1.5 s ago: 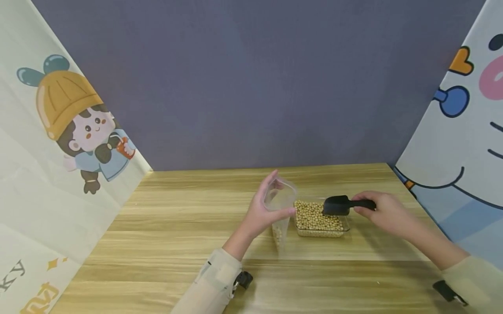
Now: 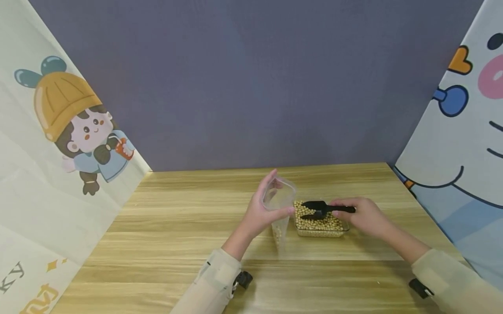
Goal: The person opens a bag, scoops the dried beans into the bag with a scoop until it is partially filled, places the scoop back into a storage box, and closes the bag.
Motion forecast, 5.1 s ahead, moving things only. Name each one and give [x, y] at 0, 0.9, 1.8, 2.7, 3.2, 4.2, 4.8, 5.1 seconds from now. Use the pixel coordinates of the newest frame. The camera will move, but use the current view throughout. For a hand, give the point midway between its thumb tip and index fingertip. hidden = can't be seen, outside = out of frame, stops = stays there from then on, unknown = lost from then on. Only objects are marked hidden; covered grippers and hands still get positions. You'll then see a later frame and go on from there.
black plastic scoop: [323, 208] [323, 211] [329, 213] [333, 172] [322, 171] [317, 177] [331, 172] [352, 191]
right hand: [334, 210] [335, 212] [343, 214] [350, 172] [338, 168] [335, 173] [350, 169] [370, 189]

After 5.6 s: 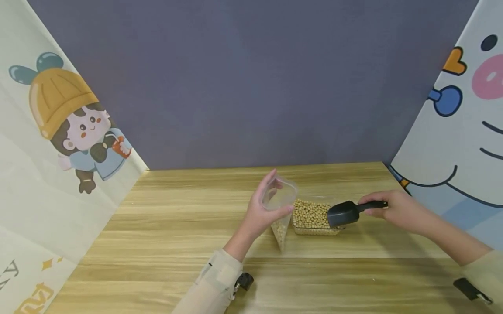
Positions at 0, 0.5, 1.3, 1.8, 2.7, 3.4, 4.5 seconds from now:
black plastic scoop: [351, 211] [336, 216] [321, 218] [320, 218] [326, 203] [327, 170] [307, 178]
right hand: [366, 210] [351, 217] [332, 222] [331, 222] [340, 206] [344, 173] [325, 177]

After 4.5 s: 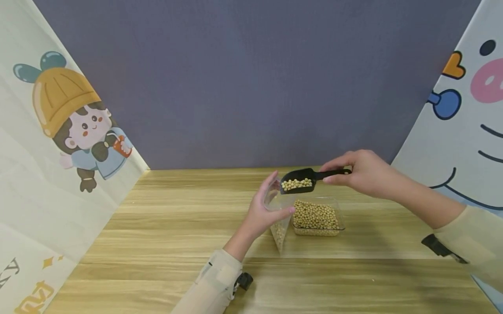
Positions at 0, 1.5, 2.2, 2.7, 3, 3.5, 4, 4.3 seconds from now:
black plastic scoop: [308, 179] [339, 176] [349, 207] [342, 209] [337, 212] [337, 211] [332, 214] [327, 212]
right hand: [326, 178] [357, 176] [362, 205] [356, 209] [350, 212] [350, 213] [344, 217] [340, 214]

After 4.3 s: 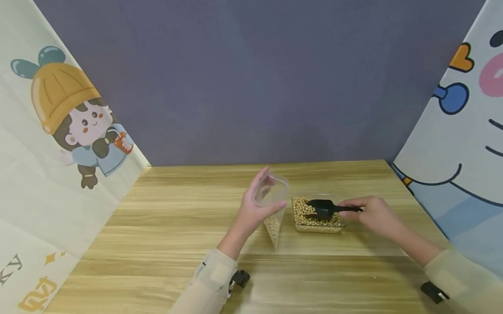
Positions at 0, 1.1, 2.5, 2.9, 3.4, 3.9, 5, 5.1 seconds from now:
black plastic scoop: [329, 209] [319, 207] [325, 185] [318, 165] [304, 174] stops
right hand: [342, 211] [333, 209] [342, 186] [337, 166] [324, 172] stops

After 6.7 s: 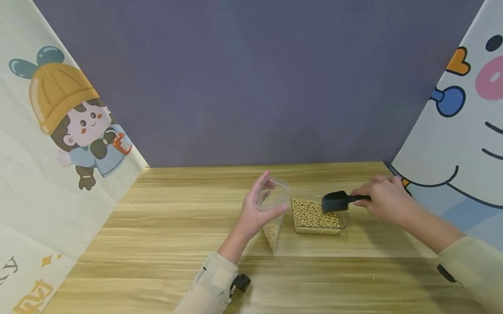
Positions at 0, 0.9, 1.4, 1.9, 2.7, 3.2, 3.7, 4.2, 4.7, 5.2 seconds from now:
black plastic scoop: [341, 201] [324, 207] [318, 209] [323, 209] [330, 191] [326, 179] [313, 176] [305, 177] stops
right hand: [357, 202] [335, 209] [329, 211] [335, 210] [348, 194] [344, 182] [331, 176] [324, 176] [320, 179] [320, 180]

